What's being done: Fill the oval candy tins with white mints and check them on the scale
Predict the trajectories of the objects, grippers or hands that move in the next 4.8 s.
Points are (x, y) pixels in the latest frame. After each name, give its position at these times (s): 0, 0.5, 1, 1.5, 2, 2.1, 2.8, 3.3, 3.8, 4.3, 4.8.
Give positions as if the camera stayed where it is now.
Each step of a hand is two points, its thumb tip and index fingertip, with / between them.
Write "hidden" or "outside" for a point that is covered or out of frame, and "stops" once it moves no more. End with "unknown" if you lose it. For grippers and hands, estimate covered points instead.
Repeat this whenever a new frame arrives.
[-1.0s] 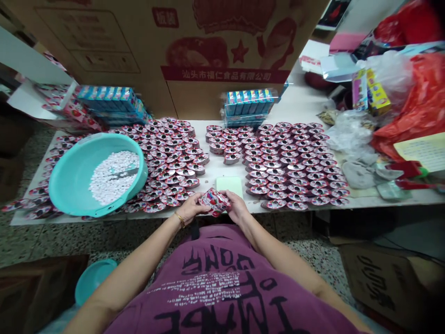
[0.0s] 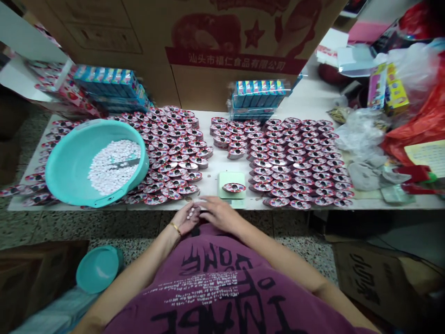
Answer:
oval pink candy tin: (234, 187) (234, 188) (210, 182) (197, 182) stops
oval pink candy tin: (236, 152) (236, 152) (236, 152) (233, 156) (230, 181) (228, 187) (232, 187) stops
left hand: (193, 201)/(196, 205) (122, 176)/(129, 178) (126, 171)/(127, 174) (125, 171)/(126, 175) (125, 171)/(126, 175) (126, 171)/(125, 175) (127, 171)/(126, 173) (160, 170)/(162, 172) (233, 187)/(235, 189) (190, 165)/(193, 160) (141, 168)/(132, 165)
right hand: (206, 210)/(200, 202) (242, 191)/(244, 179) (216, 187)/(212, 179) (232, 161)/(229, 157) (235, 184)/(233, 183) (234, 190)/(231, 188) (258, 190)/(254, 188) (254, 191)/(249, 189) (258, 204)/(254, 201) (256, 201)/(252, 199) (254, 209)/(253, 207)

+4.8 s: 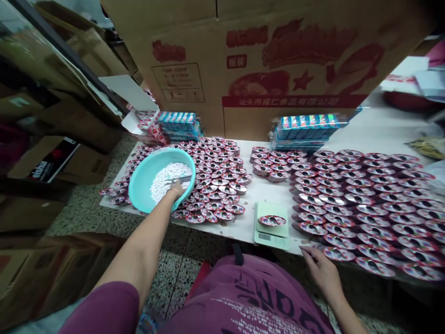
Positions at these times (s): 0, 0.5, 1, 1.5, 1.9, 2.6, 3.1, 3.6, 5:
oval pink candy tin: (272, 221) (272, 221) (272, 221) (272, 221) (271, 220) (273, 220) (270, 222) (271, 221) (248, 138)
handful of white mints: hidden hidden hidden (238, 233) (248, 227) (230, 230) (238, 235) (233, 234) (209, 232)
right hand: (303, 253)/(300, 249) (301, 256)/(296, 253) (254, 251)/(248, 242) (246, 236)/(241, 231) (279, 225)/(274, 219) (292, 221)/(289, 216) (279, 224)/(275, 220) (285, 219)/(280, 214) (254, 141)/(253, 134)

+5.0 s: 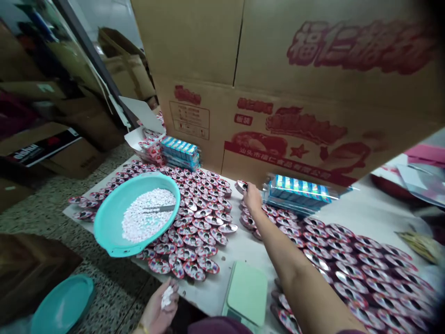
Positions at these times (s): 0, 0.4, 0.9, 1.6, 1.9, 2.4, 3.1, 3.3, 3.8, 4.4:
oval pink candy tin: hidden hidden (250, 197) (246, 294) (249, 305) (249, 302) (250, 299) (248, 299) (254, 301) (254, 301)
handful of white mints: (167, 297) (169, 297) (172, 301) (197, 294) (207, 302) (227, 297) (220, 302) (212, 301) (198, 300) (220, 312)
left hand: (174, 282)/(173, 284) (175, 284)/(173, 286) (181, 285)/(179, 286) (201, 279)/(205, 279) (210, 290)/(218, 287) (233, 283)/(239, 284) (226, 294)/(234, 290) (216, 292)/(224, 286) (203, 289)/(208, 282) (229, 305)/(236, 298)
right hand: (246, 192)/(247, 185) (244, 189)/(243, 182) (254, 198)/(251, 197) (255, 290)/(249, 284) (250, 293)/(245, 279) (238, 298)/(233, 291) (260, 304)/(256, 297) (257, 296)/(251, 292) (276, 300)/(271, 294) (230, 312)/(224, 302)

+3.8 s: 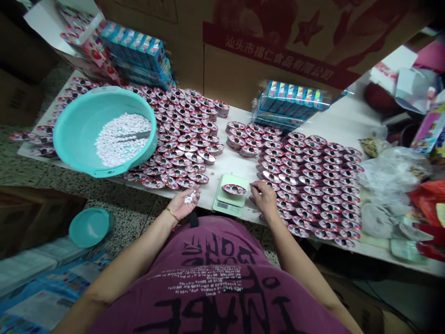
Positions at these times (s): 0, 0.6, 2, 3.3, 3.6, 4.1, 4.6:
oval pink candy tin: (234, 189) (234, 189) (234, 189) (232, 189) (229, 188) (226, 108) (218, 120)
handful of white mints: (190, 198) (209, 200) (188, 203) (199, 200) (207, 201) (181, 190) (173, 191)
left hand: (193, 191)/(197, 186) (216, 196)/(222, 191) (192, 196)/(198, 193) (204, 193)/(209, 191) (211, 190)/(214, 194) (185, 179)/(186, 181) (176, 183)/(178, 183)
right hand: (253, 188)/(250, 186) (217, 198)/(212, 195) (249, 207)/(244, 199) (241, 191)/(239, 189) (227, 201)/(227, 186) (235, 115)/(232, 103) (229, 119)/(229, 115)

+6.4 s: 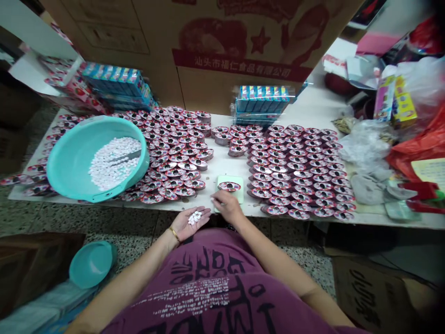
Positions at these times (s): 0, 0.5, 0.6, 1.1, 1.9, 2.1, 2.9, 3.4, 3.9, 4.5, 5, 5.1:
handful of white mints: (195, 217) (201, 212) (200, 215) (193, 218) (194, 221) (191, 224) (200, 217) (210, 200) (195, 213) (191, 210) (209, 205) (212, 203)
left hand: (198, 210)/(203, 209) (204, 204)/(210, 203) (204, 205)/(209, 205) (198, 210)/(201, 209) (199, 209)/(202, 211) (197, 212)/(202, 215) (206, 205)/(212, 207) (213, 193)/(221, 191) (198, 207)/(203, 203) (196, 206)/(199, 201) (218, 203)/(224, 193) (220, 202)/(227, 191)
right hand: (214, 200)/(210, 198) (221, 202)/(216, 198) (209, 216)/(204, 213) (199, 219)/(198, 219) (202, 223)/(198, 220) (198, 224)/(196, 223) (204, 219)/(201, 219) (225, 193)/(224, 192) (242, 205)/(238, 202) (242, 191)/(244, 181) (218, 203)/(212, 201) (223, 199)/(218, 198)

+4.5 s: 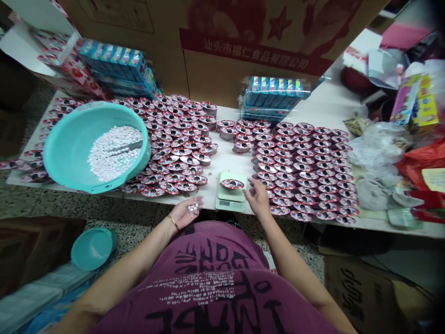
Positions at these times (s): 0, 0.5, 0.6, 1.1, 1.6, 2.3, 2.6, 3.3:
oval pink candy tin: (232, 185) (232, 185) (232, 185) (232, 185) (229, 183) (209, 134) stops
oval pink candy tin: (243, 146) (243, 146) (243, 146) (243, 146) (243, 146) (240, 146) (239, 146) (232, 183)
handful of white mints: (193, 207) (212, 203) (215, 202) (184, 197) (171, 195) (175, 188) (177, 185) hidden
left hand: (197, 203)/(201, 198) (220, 202)/(228, 192) (223, 201)/(230, 190) (190, 192)/(192, 185) (173, 196)/(174, 185) (167, 199)/(164, 189) (179, 184)/(179, 177) (189, 197)/(200, 196)
right hand: (246, 190)/(248, 180) (221, 201)/(215, 200) (226, 198)/(221, 197) (260, 180)/(256, 177) (236, 190)/(234, 179) (228, 137)/(226, 134) (244, 149)/(243, 151) (193, 213)/(188, 210)

